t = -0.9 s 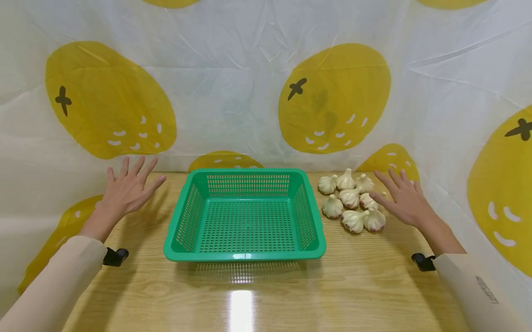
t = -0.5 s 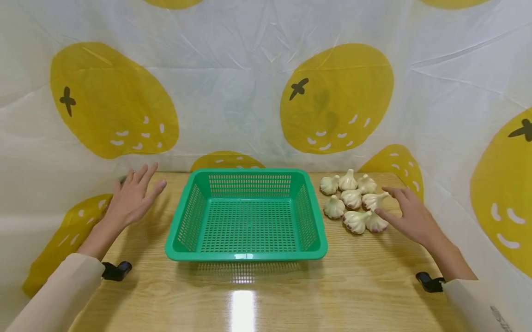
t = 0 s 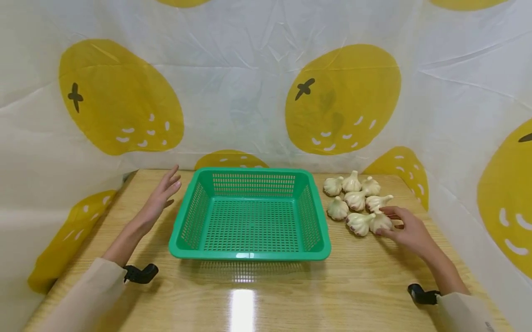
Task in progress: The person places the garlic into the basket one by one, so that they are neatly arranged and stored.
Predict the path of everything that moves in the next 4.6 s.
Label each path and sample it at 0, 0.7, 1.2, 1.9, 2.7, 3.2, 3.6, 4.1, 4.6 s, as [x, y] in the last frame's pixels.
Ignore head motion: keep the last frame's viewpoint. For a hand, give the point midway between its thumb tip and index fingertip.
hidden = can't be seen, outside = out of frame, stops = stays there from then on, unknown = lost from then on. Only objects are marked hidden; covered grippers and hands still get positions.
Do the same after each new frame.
white garlic bulb: [381, 224] [381, 223] [386, 216] [369, 199] [324, 180] [300, 173] [290, 171] [278, 170] [265, 171]
left hand: [182, 174] [199, 181] [199, 182] [198, 178] stops
right hand: [385, 220] [384, 220] [388, 212] [370, 194] [325, 175] [300, 169] [289, 165] [277, 166] [263, 166]

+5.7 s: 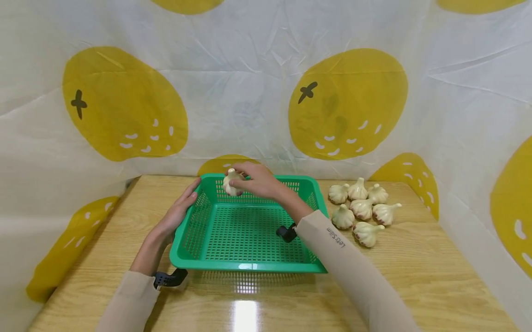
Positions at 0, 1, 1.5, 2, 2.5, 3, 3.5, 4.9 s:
white garlic bulb: [233, 184] [222, 198] [222, 206] [222, 209] [222, 210] [222, 210] [227, 212] [227, 212]
right hand: [231, 179] [222, 193] [222, 200] [222, 203] [222, 204] [223, 203] [223, 198] [303, 167]

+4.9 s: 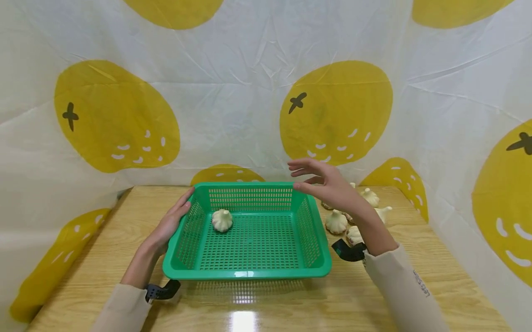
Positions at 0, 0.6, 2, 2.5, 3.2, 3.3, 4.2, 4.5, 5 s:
white garlic bulb: [354, 236] [354, 236] [354, 236] [359, 237] [359, 237] [359, 237] [362, 229] [362, 225] [359, 222]
right hand: [296, 175] [348, 191] [377, 228] [371, 232] [368, 234] [368, 234] [371, 226] [371, 222] [367, 219]

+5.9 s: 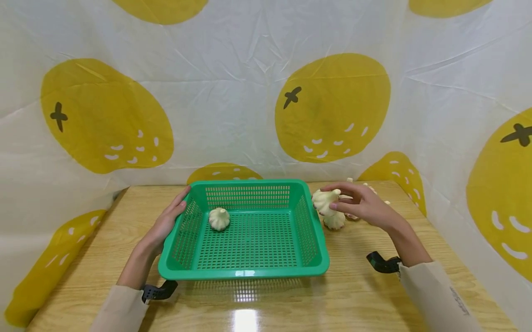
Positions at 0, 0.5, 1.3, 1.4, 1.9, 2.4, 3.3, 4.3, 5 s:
white garlic bulb: [325, 202] [309, 192] [284, 185] [281, 184] [268, 182] [255, 190] [242, 210] [241, 218] [239, 217]
right hand: [333, 199] [315, 189] [289, 182] [286, 181] [271, 179] [258, 187] [243, 209] [240, 217] [239, 215]

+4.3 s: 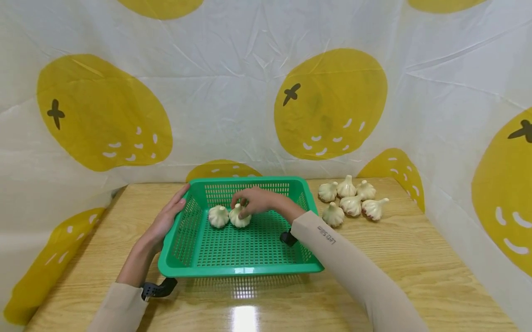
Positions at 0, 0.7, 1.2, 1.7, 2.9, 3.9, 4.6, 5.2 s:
right hand: [239, 215] [238, 212] [240, 212] [241, 208] [269, 185] [354, 177] [393, 181] [387, 199]

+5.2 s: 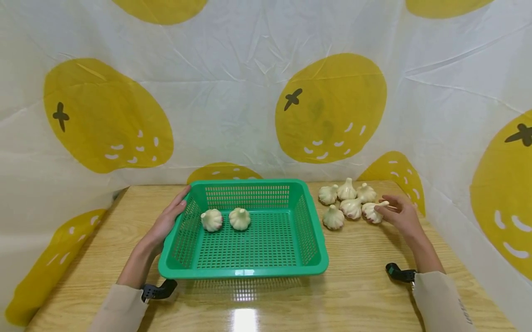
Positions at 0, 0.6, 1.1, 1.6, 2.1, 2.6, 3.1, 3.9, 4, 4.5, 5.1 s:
white garlic bulb: [373, 213] [373, 213] [375, 210] [376, 203] [375, 198] [369, 194] [350, 189] [299, 176] [294, 177] [277, 182] [263, 196]
right hand: [387, 203] [380, 207] [385, 204] [384, 196] [383, 191] [377, 188] [357, 183] [303, 170] [297, 171] [277, 177] [262, 194]

